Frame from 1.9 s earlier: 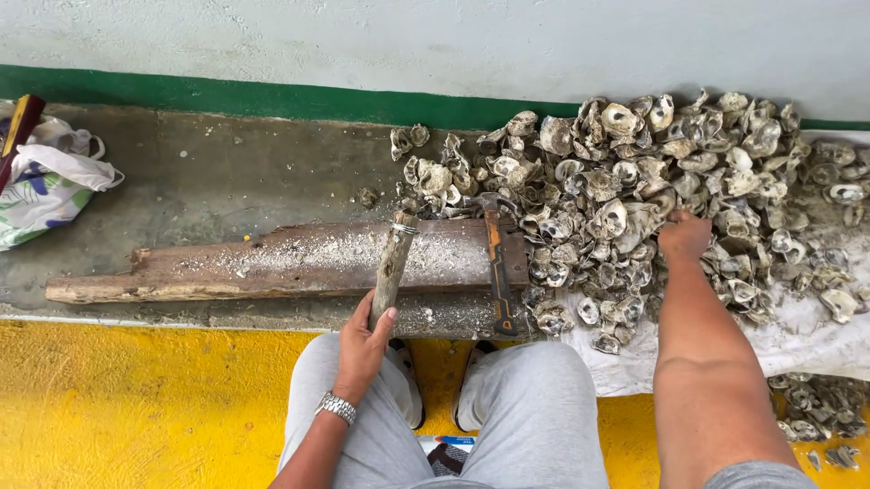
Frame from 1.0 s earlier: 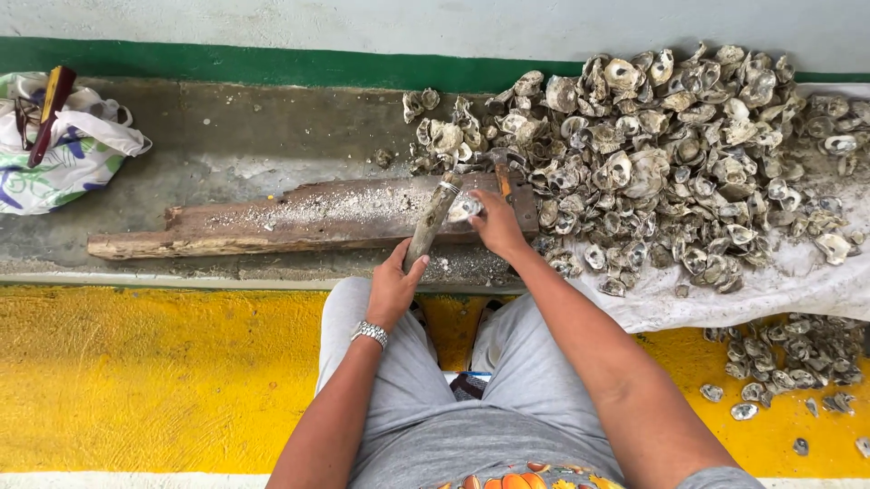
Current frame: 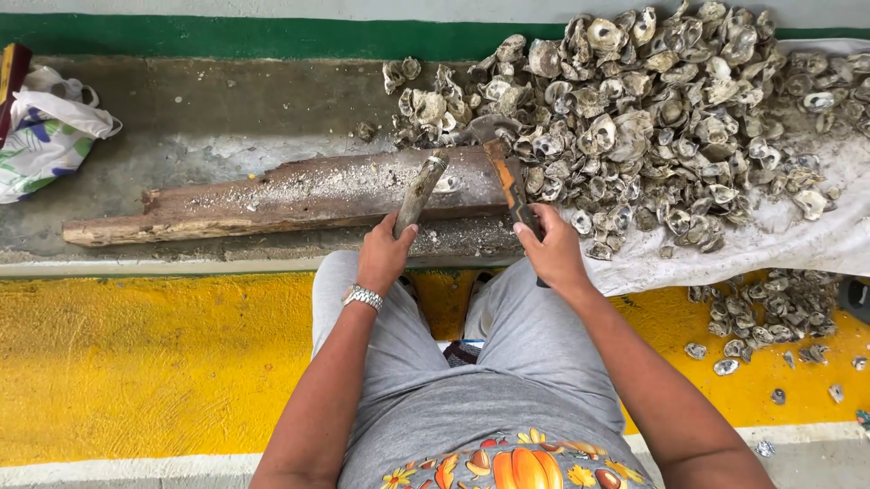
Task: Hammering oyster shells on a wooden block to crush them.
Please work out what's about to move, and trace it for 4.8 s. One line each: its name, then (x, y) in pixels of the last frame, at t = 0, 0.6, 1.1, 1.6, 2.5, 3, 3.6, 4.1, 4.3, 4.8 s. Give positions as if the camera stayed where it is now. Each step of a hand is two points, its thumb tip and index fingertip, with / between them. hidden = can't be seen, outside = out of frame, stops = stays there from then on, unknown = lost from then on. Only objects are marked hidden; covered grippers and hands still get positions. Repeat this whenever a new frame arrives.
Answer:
claw hammer with orange and black handle: (514, 193) (480, 174) (486, 152) (495, 132) (504, 189) stops
white oyster shell: (444, 183) (444, 183) (444, 183) (444, 183) (444, 183) (460, 173) (464, 165) (477, 162) (504, 151) (641, 234)
right hand: (519, 230)/(526, 217) (494, 210)/(497, 175) (499, 199)/(501, 160) (500, 177)/(512, 138) (472, 167)/(480, 172) (463, 174)/(460, 184) (470, 170)/(470, 179) (484, 170)/(481, 174) (496, 164)/(503, 148) (651, 242)/(643, 237)

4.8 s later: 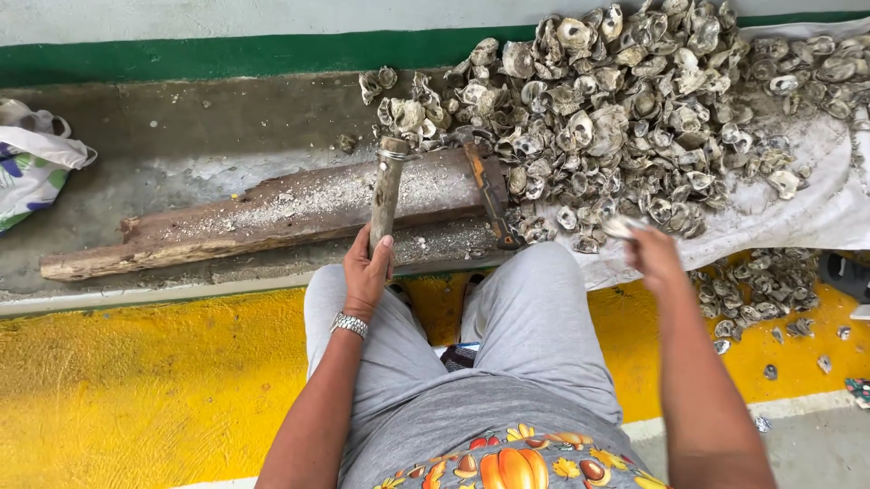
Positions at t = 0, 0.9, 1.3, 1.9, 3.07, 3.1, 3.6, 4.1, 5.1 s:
wooden stick with nail: (386, 194) (374, 191) (374, 189) (378, 190) (398, 196) (398, 201) (401, 200) (410, 208) (378, 197)
claw hammer with orange and black handle: (485, 190) (485, 190) (485, 190) (485, 190) (483, 147) (479, 153) (458, 188) (480, 179) (483, 185)
small gray-white oyster shell: hidden hidden hidden (425, 180) (419, 193) (419, 193) (419, 193) (419, 193) (451, 186)
left hand: (388, 237)/(386, 221) (381, 228)/(375, 210) (380, 227)/(373, 211) (384, 229)/(376, 213) (398, 234)/(379, 221) (398, 235)/(377, 221) (399, 237)/(379, 223) (404, 246)/(385, 223) (383, 237)/(369, 218)
right hand: (634, 232)/(626, 227) (632, 135)/(630, 131) (626, 130)/(638, 125) (431, 209)/(421, 183) (487, 206)/(501, 161) (490, 204)/(508, 159) (481, 207)/(487, 170) (475, 198)/(479, 195) (461, 179)/(457, 187)

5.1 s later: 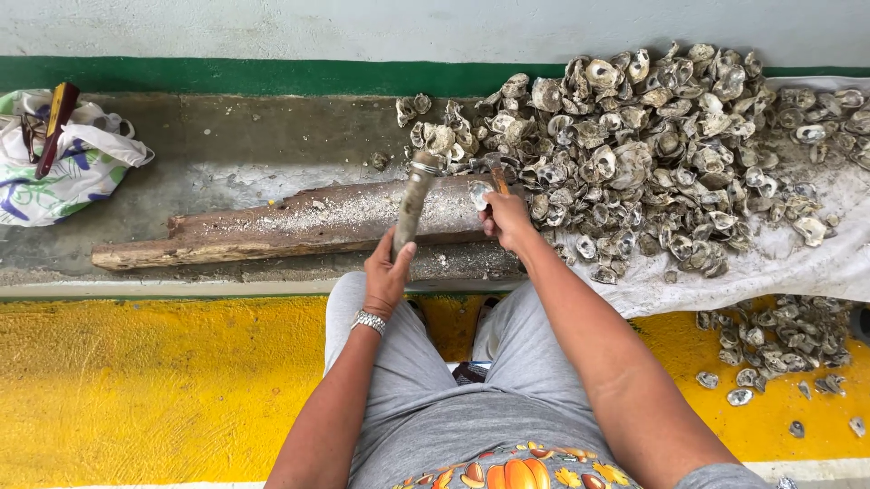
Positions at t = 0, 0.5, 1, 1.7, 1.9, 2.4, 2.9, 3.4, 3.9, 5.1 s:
wooden stick with nail: (411, 206) (406, 200) (402, 196) (411, 198) (410, 202) (412, 200) (423, 203) (430, 209) (432, 207) (431, 198)
claw hammer with orange and black handle: (504, 194) (504, 194) (504, 194) (504, 194) (504, 194) (504, 194) (504, 194) (506, 191) (515, 142) (492, 161)
small gray-white oyster shell: (481, 197) (666, 245) hidden hidden hidden hidden hidden hidden hidden hidden
cream oyster shell: hidden hidden hidden hidden (625, 191) (599, 175) (457, 193) (456, 202) stops
left hand: (412, 243)/(399, 225) (409, 239)/(399, 220) (407, 234)/(397, 217) (413, 234)/(401, 218) (414, 237)/(402, 221) (414, 235)/(402, 219) (422, 237)/(406, 221) (429, 237)/(411, 225) (428, 235)/(410, 226) (425, 221)/(419, 224)
right hand: (489, 197)/(484, 204) (672, 246)/(658, 236) (649, 221)/(644, 220) (619, 194)/(647, 190) (607, 199)/(624, 190) (602, 176)/(600, 171) (467, 214)/(462, 198) (509, 221)/(517, 217) (528, 193)/(537, 145) (523, 196)/(501, 161)

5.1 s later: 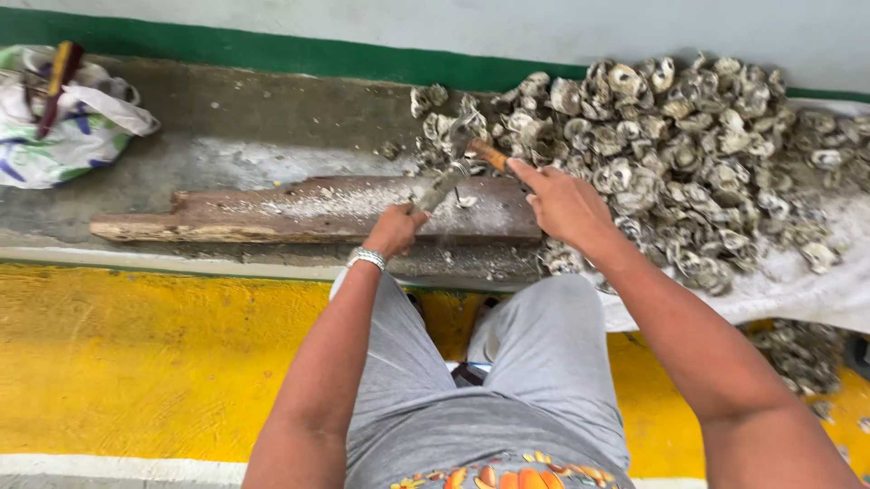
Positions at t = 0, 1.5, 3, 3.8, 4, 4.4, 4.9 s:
wooden stick with nail: (435, 193) (450, 212) (420, 198) (419, 197) (421, 196) (413, 195) (436, 207)
claw hammer with orange and black handle: (506, 164) (532, 200) (532, 200) (532, 200) (532, 200) (532, 200) (523, 201)
cream oyster shell: (465, 201) (484, 192) (767, 301) hidden hidden hidden hidden
small dark gray oyster shell: hidden hidden hidden (605, 217) (605, 217) (495, 180) (461, 199)
left hand: (428, 217)/(420, 219) (443, 251)/(430, 234) (422, 236)/(419, 226) (421, 234)/(415, 222) (422, 235)/(415, 220) (417, 232)/(416, 222) (431, 241)/(419, 231)
right hand: (531, 201)/(512, 162) (488, 191)/(487, 187) (719, 300)/(711, 300) (606, 217)/(610, 212) (600, 224)/(603, 219) (498, 195)/(496, 190) (521, 230)/(548, 216)

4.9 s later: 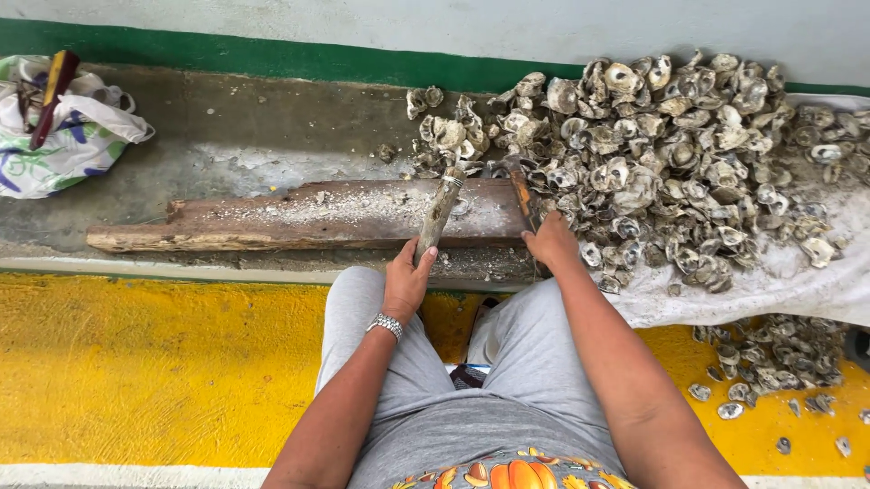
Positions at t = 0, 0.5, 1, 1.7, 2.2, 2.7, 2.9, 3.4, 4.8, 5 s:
wooden stick with nail: (438, 213) (448, 223) (450, 222) (443, 220) (469, 237) (447, 218) (443, 217) (445, 211) (398, 173) (390, 167)
claw hammer with orange and black handle: (526, 206) (534, 196) (596, 202) (528, 218) stops
small dark gray oyster shell: (459, 208) (459, 208) (459, 208) (459, 208) (507, 221) (527, 227) (649, 254) hidden hidden hidden
large rough oyster shell: hidden hidden hidden hidden hidden hidden hidden hidden (576, 192) (532, 182)
left hand: (434, 248)/(421, 237) (443, 253)/(429, 241) (444, 253)/(429, 239) (440, 250)/(431, 241) (454, 268)/(447, 250) (440, 253)/(432, 238) (438, 249)/(427, 236) (440, 246)/(430, 234) (398, 212)/(379, 187) (395, 208)/(374, 183)
right hand: (523, 234)/(550, 220) (523, 230)/(533, 209) (567, 246)/(603, 203) (512, 234)/(517, 220) (506, 217)/(500, 216) (540, 226)/(536, 220) (660, 258)/(663, 253) (651, 272)/(646, 268) (593, 198)/(573, 181) (540, 205)/(528, 165)

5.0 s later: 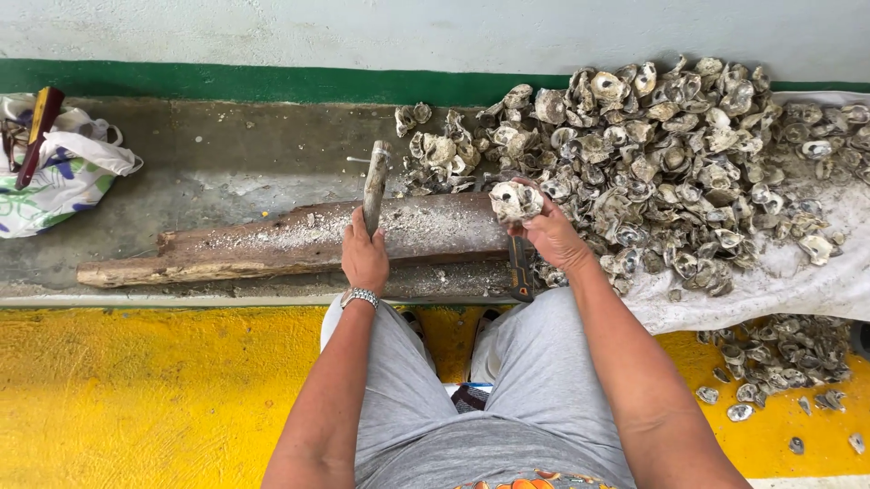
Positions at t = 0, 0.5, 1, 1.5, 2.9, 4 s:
wooden stick with nail: (374, 189) (378, 192) (418, 218) (443, 235) (465, 242) (462, 232)
claw hammer with orange and black handle: (517, 242) (517, 242) (517, 242) (517, 242) (577, 270) (511, 269)
large rough oyster shell: (515, 201) (479, 213) (466, 218) (470, 226) (445, 234) (445, 234)
left hand: (381, 231)/(358, 206) (381, 229)/(362, 210) (406, 251)/(394, 228) (421, 266)/(413, 248) (448, 273)/(435, 253) (449, 267)/(433, 247)
right hand: (525, 223)/(512, 183) (487, 212)/(481, 206) (462, 226)/(484, 200) (464, 230)/(479, 228) (541, 295)/(558, 278) (494, 292)/(503, 283)

